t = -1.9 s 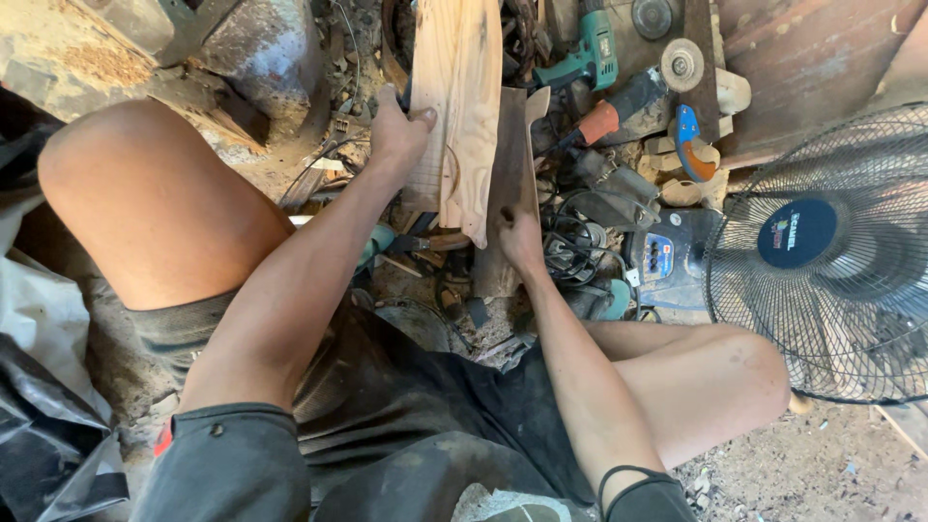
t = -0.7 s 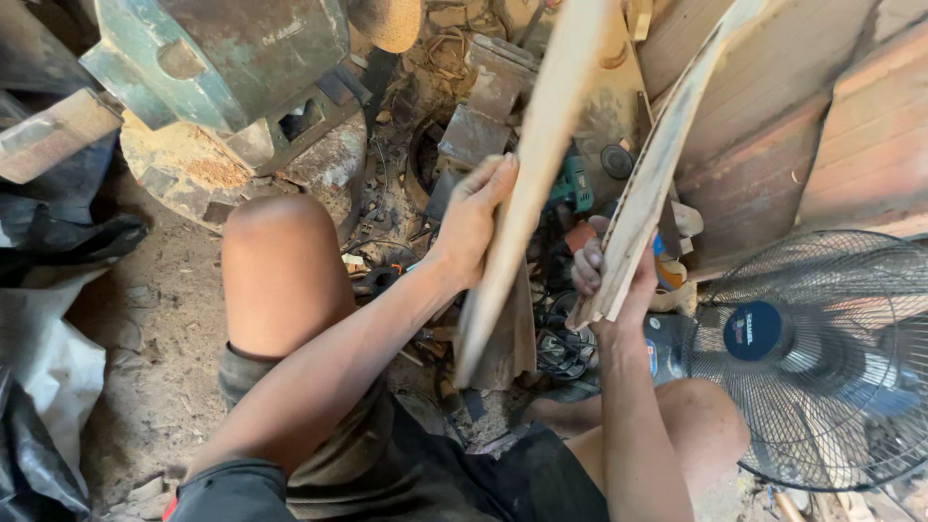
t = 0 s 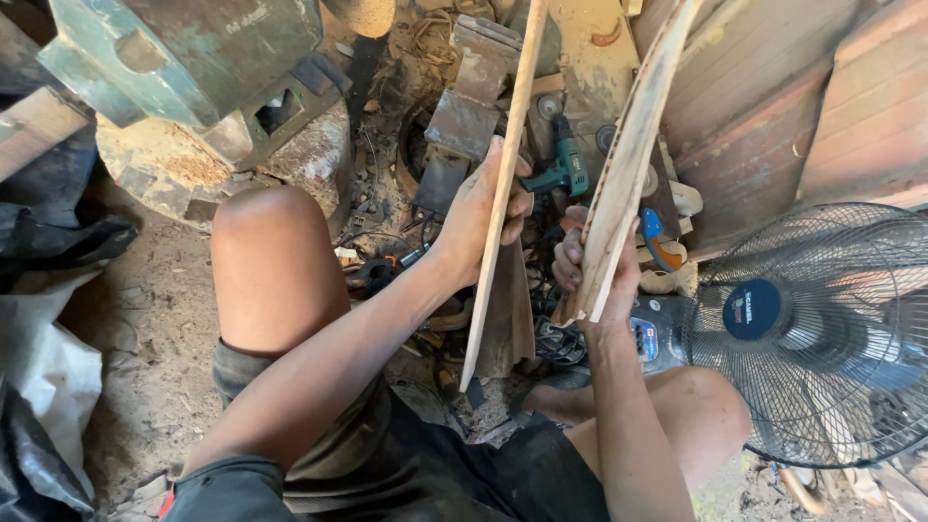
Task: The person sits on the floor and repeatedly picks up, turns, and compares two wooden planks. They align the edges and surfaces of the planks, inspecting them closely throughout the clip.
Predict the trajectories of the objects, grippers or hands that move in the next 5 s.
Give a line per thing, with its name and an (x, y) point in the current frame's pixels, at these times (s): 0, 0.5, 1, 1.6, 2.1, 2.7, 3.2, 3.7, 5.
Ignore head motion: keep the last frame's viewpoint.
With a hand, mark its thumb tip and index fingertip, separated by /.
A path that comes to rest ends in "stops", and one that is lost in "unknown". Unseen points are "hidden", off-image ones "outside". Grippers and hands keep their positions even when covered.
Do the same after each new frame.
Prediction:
flat rectangular wooden plank: (509, 152) (503, 153) (561, 123) (528, 238) (538, 181) (498, 190) (496, 188) (527, 193) (490, 188)
carved wooden plank with curved tip: (632, 152) (606, 160) (609, 180) (552, 146) (571, 132) (528, 188) (591, 191) (596, 196) (517, 189)
left hand: (497, 154)/(523, 180) (503, 164)/(532, 173) (509, 152)/(525, 159) (566, 227)/(562, 206) (571, 193)/(498, 133) (499, 157)/(511, 161) (469, 143)/(533, 141) (493, 159)/(514, 155) (493, 161)/(532, 176)
right hand: (641, 223)/(570, 213) (623, 226)/(554, 220) (623, 237)/(560, 226) (599, 264)/(550, 273) (574, 233)/(529, 240) (569, 235)/(519, 250) (629, 225)/(556, 216) (621, 230)/(566, 221) (505, 249)/(540, 224)

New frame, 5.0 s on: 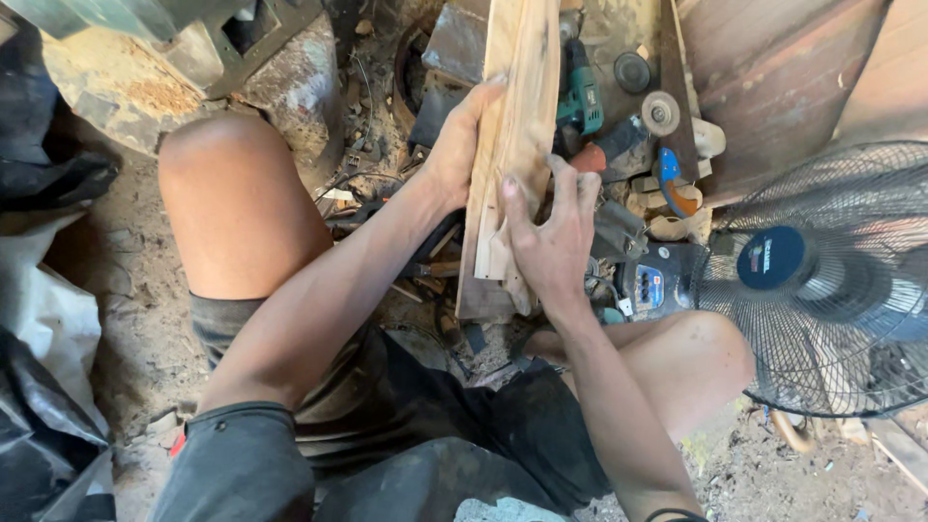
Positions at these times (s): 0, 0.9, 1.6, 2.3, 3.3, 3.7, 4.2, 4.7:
flat rectangular wooden plank: (494, 116) (477, 125) (519, 64) (664, 132) outside outside outside outside
carved wooden plank with curved tip: (525, 116) (515, 133) (556, 63) (645, 136) outside outside outside outside
left hand: (498, 82)/(542, 102) (509, 85)/(530, 86) (542, 116)/(555, 93) (564, 164)/(582, 120) outside outside outside outside
right hand: (509, 185)/(549, 157) (625, 157)/(578, 163) (529, 194)/(539, 157) (657, 145)/(665, 84) (564, 206)/(591, 183) (561, 209)/(584, 185) (558, 217)/(582, 195) (557, 216)/(586, 197)

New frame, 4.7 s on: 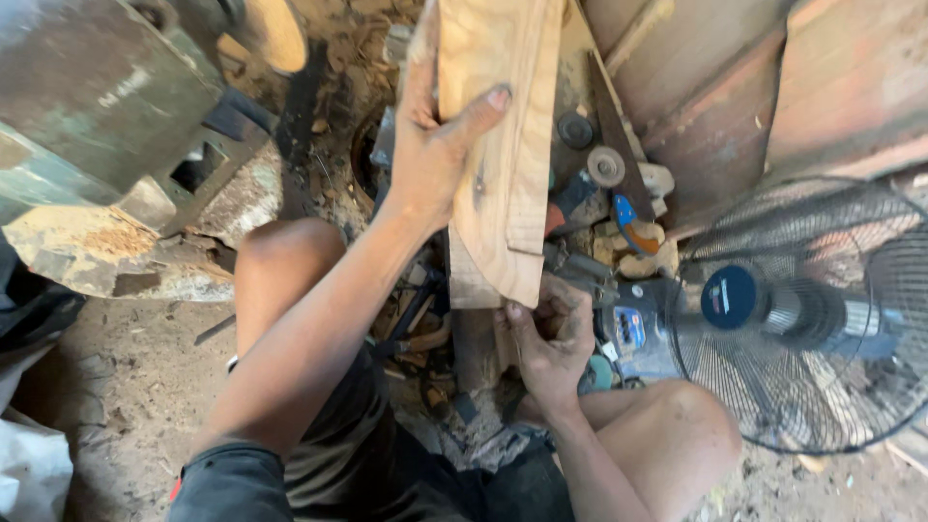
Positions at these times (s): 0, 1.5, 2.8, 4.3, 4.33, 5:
flat rectangular wooden plank: (539, 101) (571, 97) (595, 82) (584, 109) (586, 108) (515, 71)
carved wooden plank with curved tip: (496, 94) (525, 93) (554, 85) (546, 88) (545, 86) (576, 84)
left hand: (506, 101)/(445, 7) (526, 141)/(475, 47) (561, 164)/(487, 64) (472, 109)/(586, 116) (472, 109)/(587, 116) (503, 120)/(514, 108)
right hand: (513, 303)/(537, 282) (508, 301)/(530, 256) (490, 288)/(493, 263) (530, 311)/(530, 267) (529, 311)/(530, 267) (528, 267)/(578, 235)

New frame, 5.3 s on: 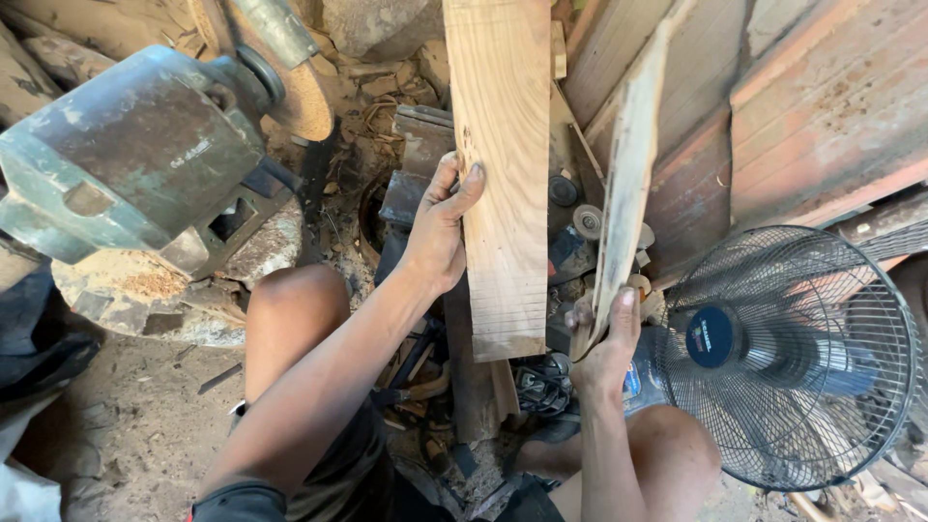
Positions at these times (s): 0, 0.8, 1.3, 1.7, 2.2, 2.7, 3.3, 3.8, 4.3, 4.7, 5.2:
flat rectangular wooden plank: (505, 160) (499, 169) (450, 187) (467, 195) (461, 194) (504, 172) (510, 208) (503, 191) (496, 174) (499, 176) (495, 185)
carved wooden plank with curved tip: (629, 181) (618, 210) (623, 204) (541, 177) (488, 178) (493, 176) (499, 174) (468, 188) (462, 170) (467, 173) (462, 180)
left hand: (478, 170)/(485, 162) (480, 174)/(477, 161) (447, 177)/(493, 158) (468, 185)/(507, 180) (456, 168)/(498, 170) (505, 189)/(442, 160) (528, 225)/(505, 196) (475, 164)/(418, 107) (467, 159)/(401, 95) (468, 156)/(405, 96) (459, 158)/(402, 97)
right hand: (632, 291)/(611, 280) (656, 293)/(596, 280) (588, 305)/(593, 290) (494, 342)/(526, 317) (479, 337)/(497, 303) (483, 337)/(486, 289) (473, 322)/(510, 276) (533, 343)/(537, 277) (512, 347)/(538, 319) (512, 351)/(537, 325) (510, 359)/(531, 329)

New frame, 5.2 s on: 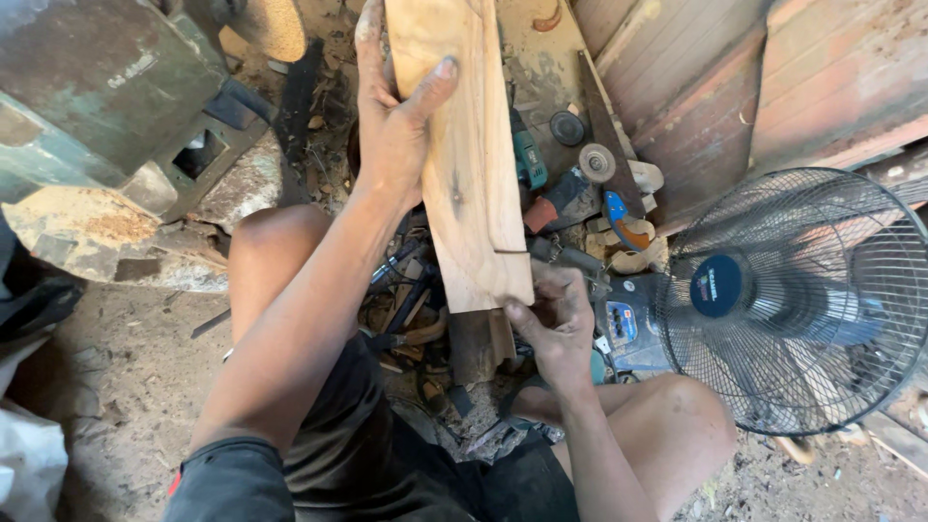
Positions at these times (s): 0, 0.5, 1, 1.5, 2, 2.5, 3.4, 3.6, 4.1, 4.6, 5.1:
flat rectangular wooden plank: (497, 109) (492, 112) (508, 113) (532, 67) (533, 64) (526, 82) (520, 105) (516, 90) (515, 90) (521, 75) (507, 106)
carved wooden plank with curved tip: (458, 101) (503, 102) (523, 103) (498, 61) (505, 46) (487, 77) (481, 98) (474, 83) (471, 83) (483, 68) (469, 99)
left hand: (455, 73)/outside (445, 65)/(476, 37) (475, 112)/(494, 37) (491, 80)/(471, 16) (500, 90)/outside (477, 81)/outside (452, 76)/outside (449, 70)/outside (443, 63)/outside (457, 72)/outside (446, 77)/(395, 6)
right hand: (509, 304)/(532, 272) (548, 287)/(557, 259) (559, 291)/(571, 261) (530, 278)/(553, 255) (520, 281)/(541, 255) (511, 291)/(546, 262) (514, 299)/(546, 275) (512, 297)/(540, 271) (503, 301)/(530, 276) (498, 290)/(525, 266) (512, 290)/(539, 270)

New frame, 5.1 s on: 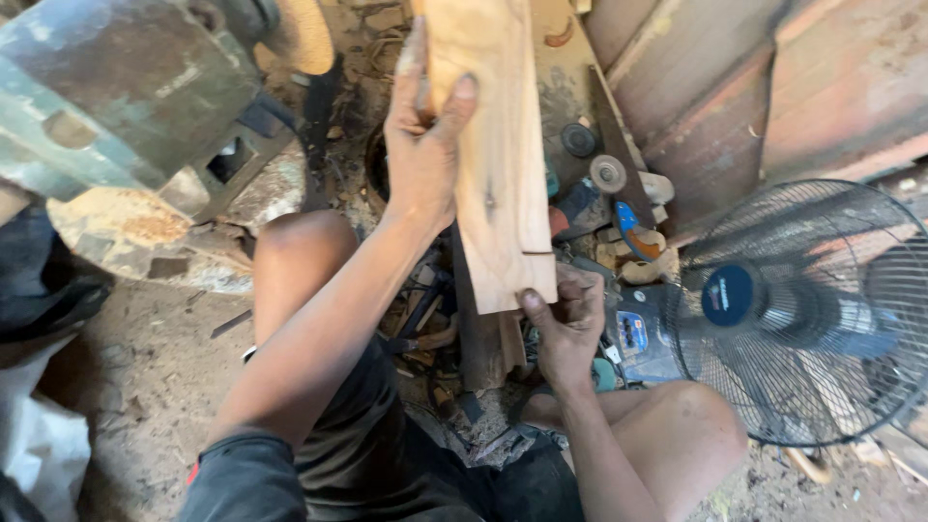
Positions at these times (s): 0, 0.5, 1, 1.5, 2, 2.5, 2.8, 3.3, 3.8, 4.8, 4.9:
flat rectangular wooden plank: (525, 116) (505, 125) (500, 125) (510, 126) (583, 133) (615, 201) (606, 201) (574, 190) (553, 193) stops
carved wooden plank with curved tip: (489, 109) (504, 110) (496, 111) (498, 112) (580, 116) (612, 201) (606, 201) (563, 190) (540, 192) stops
left hand: (469, 89)/(421, 23) (488, 92)/(450, 26) (480, 89)/(440, 26) (480, 88)/(441, 25) (534, 166)/(538, 121) (551, 253)/(572, 220) (545, 255)/(565, 222) (588, 277)/(543, 135) (578, 228)/(511, 143) stops
right hand: (527, 293)/(553, 274) (545, 288)/(563, 264) (551, 284)/(565, 259) (552, 288)/(566, 263) (546, 293)/(558, 242) (552, 277)/(587, 231) (550, 276)/(580, 233) (517, 290)/(530, 267) (494, 294)/(512, 254) (488, 298)/(510, 258) (486, 301)/(507, 259)

